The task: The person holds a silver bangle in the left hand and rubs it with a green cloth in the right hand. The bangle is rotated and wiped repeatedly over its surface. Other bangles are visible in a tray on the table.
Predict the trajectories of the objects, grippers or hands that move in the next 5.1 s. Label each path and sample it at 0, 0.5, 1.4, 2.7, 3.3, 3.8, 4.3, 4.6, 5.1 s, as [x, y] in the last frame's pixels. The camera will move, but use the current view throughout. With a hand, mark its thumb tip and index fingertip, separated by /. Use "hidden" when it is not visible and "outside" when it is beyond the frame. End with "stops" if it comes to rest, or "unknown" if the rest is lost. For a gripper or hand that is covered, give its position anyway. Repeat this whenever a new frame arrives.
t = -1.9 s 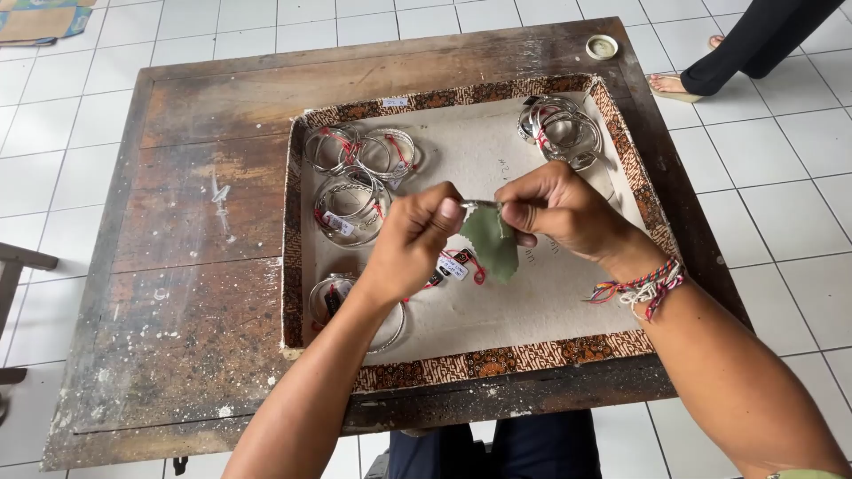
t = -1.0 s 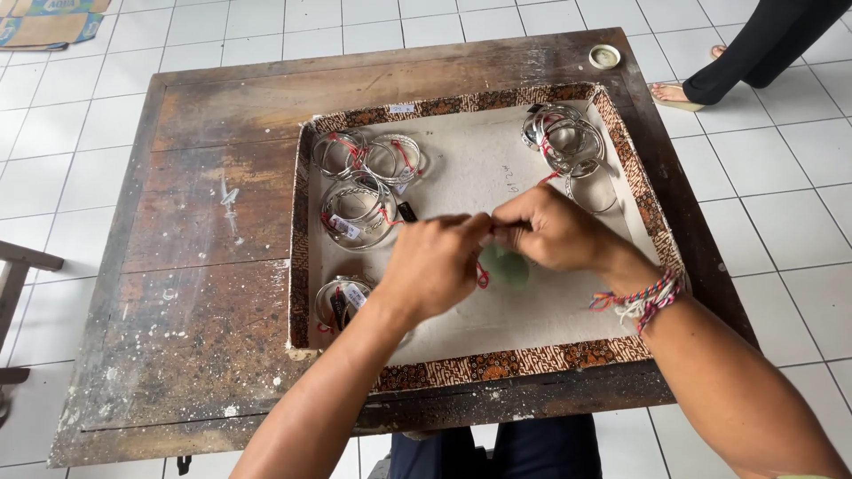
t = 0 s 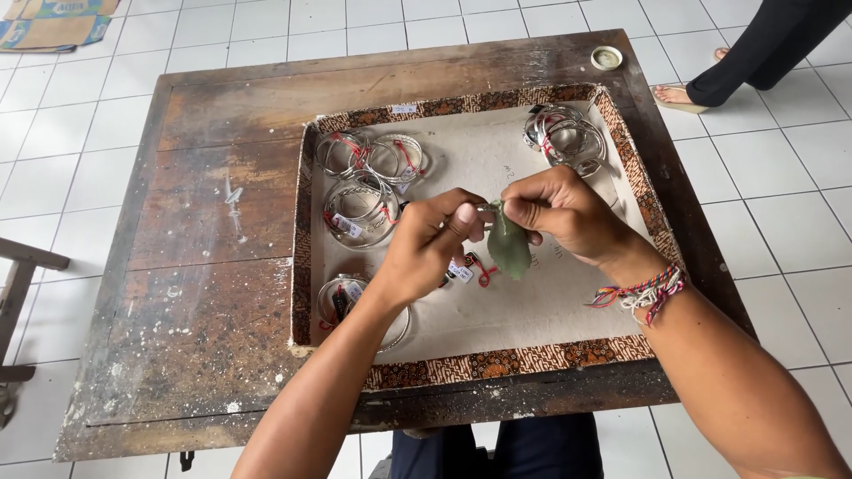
left hand: [472, 209]/[490, 221] [479, 229]/[477, 241] [468, 202]/[477, 222] [465, 199]/[473, 221] [477, 209]/[480, 225] [481, 223]/[483, 229] [477, 214]/[478, 241] [459, 193]/[473, 215] [465, 205]/[455, 245]
right hand: [499, 202]/[504, 232] [489, 225]/[498, 252] [494, 202]/[497, 232] [501, 195]/[501, 221] [492, 206]/[497, 236] [493, 213]/[496, 239] [498, 212]/[498, 236] [500, 200]/[492, 233] [502, 207]/[503, 235]

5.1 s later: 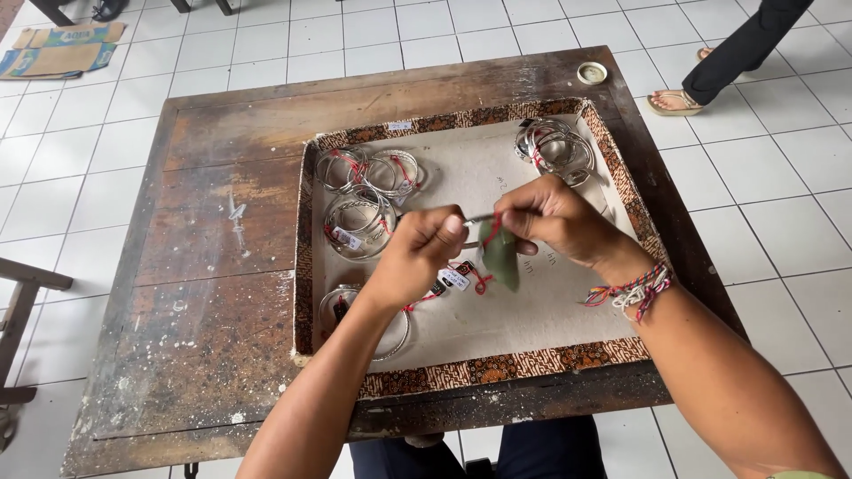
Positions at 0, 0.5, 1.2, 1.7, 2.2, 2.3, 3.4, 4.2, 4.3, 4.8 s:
silver bangle with red string tag: [477, 229] [478, 212] [479, 214] [480, 233] [480, 232] [479, 235] [480, 219] [479, 213] [479, 217] [477, 219]
green polishing cloth: [499, 253] [507, 241] [501, 248] [503, 262] [502, 260] [503, 270] [505, 246] stops
left hand: [460, 215]/[452, 254] [444, 203]/[462, 233] [454, 205]/[474, 228] [469, 226]/[457, 261] [474, 227]/[470, 254] [474, 231]/[467, 258] [451, 209]/[446, 251] [448, 203]/[452, 250] [450, 208]/[446, 254] [464, 210]/[475, 236]
right hand: [496, 217]/[498, 244] [509, 196]/[506, 224] [501, 205]/[492, 230] [497, 225]/[495, 251] [481, 231]/[492, 260] [480, 231]/[492, 255] [504, 205]/[505, 234] [509, 202]/[498, 221] [505, 207]/[494, 229] [495, 204]/[499, 238]

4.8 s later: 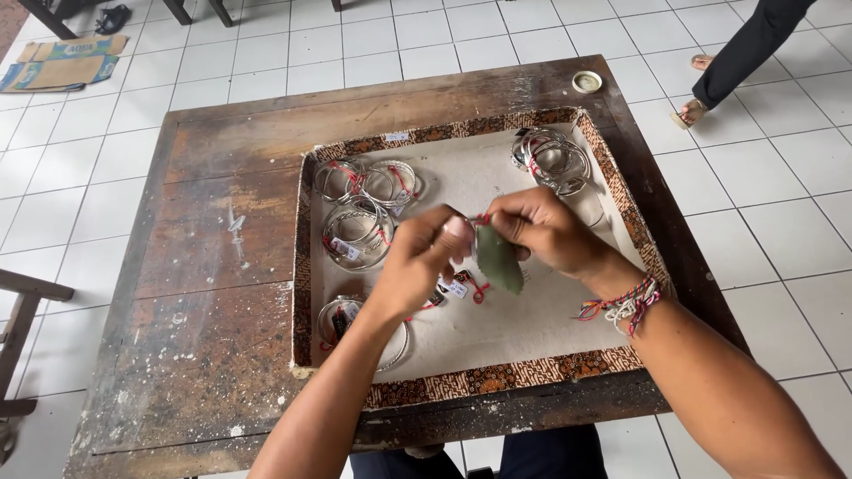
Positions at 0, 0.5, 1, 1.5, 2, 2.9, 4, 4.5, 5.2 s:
green polishing cloth: [498, 257] [498, 260] [481, 256] [501, 242] [496, 269] [464, 223] [483, 210] [477, 216] [463, 221]
left hand: [460, 221]/[471, 245] [445, 220]/[443, 264] [459, 216]/[457, 258] [439, 215]/[461, 248] [471, 239]/[465, 261] [476, 234]/[487, 271] [455, 217]/[453, 209] [476, 239]/[475, 242] [476, 241]/[477, 250]
right hand: [491, 213]/[495, 247] [501, 218]/[492, 242] [484, 220]/[478, 245] [511, 208]/[498, 226] [482, 232]/[496, 261] [484, 218]/[471, 215] [488, 200]/[489, 193] [492, 213]/[479, 212] [482, 215]/[475, 226]

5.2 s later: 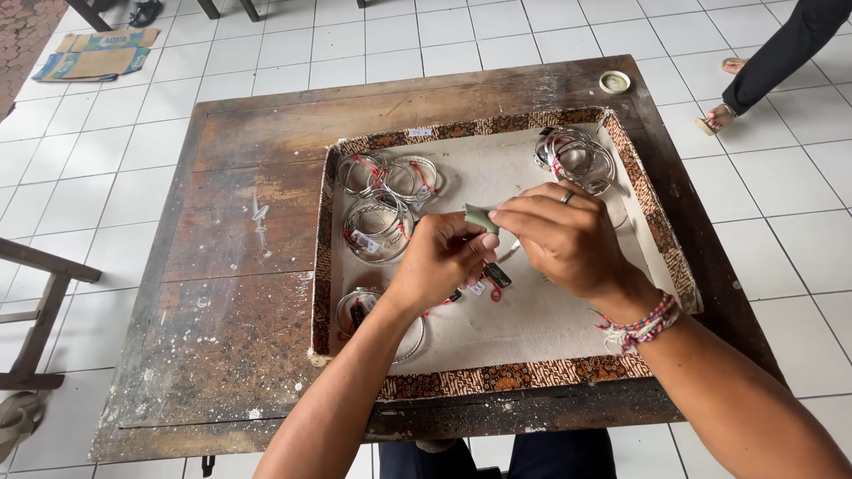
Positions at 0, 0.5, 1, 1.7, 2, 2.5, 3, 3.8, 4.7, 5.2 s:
silver bangle with red string tag: [497, 242] [503, 226] [501, 217] [502, 232] [499, 217] [499, 228] [499, 225] [506, 213] [501, 230] [510, 207]
green polishing cloth: [482, 218] [504, 202] [505, 200] [496, 204] [507, 203] [509, 208] [493, 207] [505, 203] [494, 202] [497, 202]
left hand: [494, 239]/[494, 248] [499, 241]/[502, 254] [497, 235]/[502, 251] [496, 238]/[499, 253] [493, 230]/[498, 249] [483, 224]/[490, 235] [493, 231]/[496, 242] [497, 234]/[501, 242] [497, 236]/[504, 246] [505, 235]/[511, 240]
right hand: [501, 213]/[493, 223] [513, 199]/[505, 195] [514, 198]/[514, 201] [520, 199]/[498, 205] [517, 197]/[513, 194] [538, 219]/[494, 189] [515, 205]/[492, 200] [519, 190]/[506, 184] [507, 202]/[489, 203] [502, 199]/[505, 220]

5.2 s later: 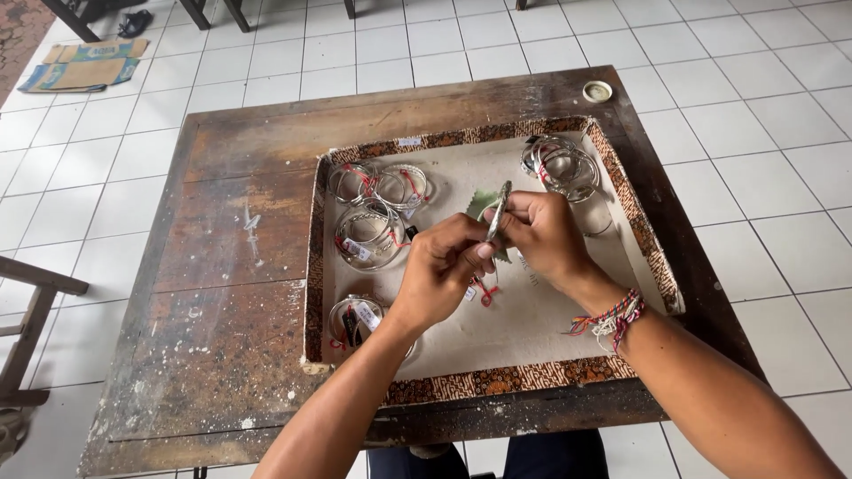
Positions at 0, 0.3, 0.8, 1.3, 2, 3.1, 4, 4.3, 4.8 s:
silver bangle with red string tag: [498, 216] [493, 240] [489, 222] [497, 218] [510, 222] [497, 240] [494, 221] [483, 216] [486, 226]
left hand: [494, 242]/[500, 247] [492, 252]/[498, 267] [483, 240]/[491, 256] [492, 248]/[499, 257] [498, 246]/[501, 253] [498, 241]/[498, 263] [491, 235]/[497, 247] [474, 234]/[483, 242] [485, 236]/[492, 251]
right hand: [491, 208]/[494, 227] [485, 223]/[476, 214] [505, 200]/[497, 193] [491, 203]/[492, 221] [478, 222]/[483, 227] [504, 209]/[494, 205] [489, 207]/[490, 215] [487, 211]/[483, 195] [502, 206]/[492, 192]

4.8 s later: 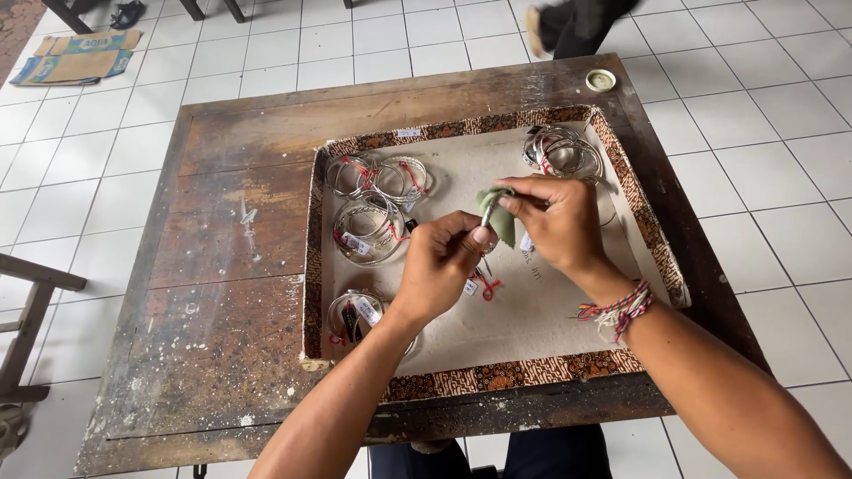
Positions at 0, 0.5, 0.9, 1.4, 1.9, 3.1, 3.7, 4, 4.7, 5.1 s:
silver bangle with red string tag: [489, 218] [499, 215] [490, 230] [504, 208] [506, 221] [496, 229] [482, 240] [491, 237] [509, 206] [499, 205]
green polishing cloth: [498, 213] [488, 202] [479, 198] [487, 196] [499, 203] [495, 202] [479, 218] [482, 219] [483, 203] [493, 199]
left hand: [488, 229]/[494, 244] [492, 229]/[499, 237] [486, 229]/[493, 245] [498, 228]/[501, 240] [506, 236]/[509, 250] [488, 230]/[493, 251] [487, 229]/[487, 252] [492, 231]/[494, 254] stops
right hand: [504, 197]/[495, 183] [498, 190]/[494, 181] [497, 202]/[482, 203] [489, 195]/[490, 204] [510, 189]/[502, 182] [511, 196]/[487, 198] [496, 213]/[477, 222] [499, 210]/[489, 222] [480, 206]/[487, 211] [501, 198]/[501, 196]

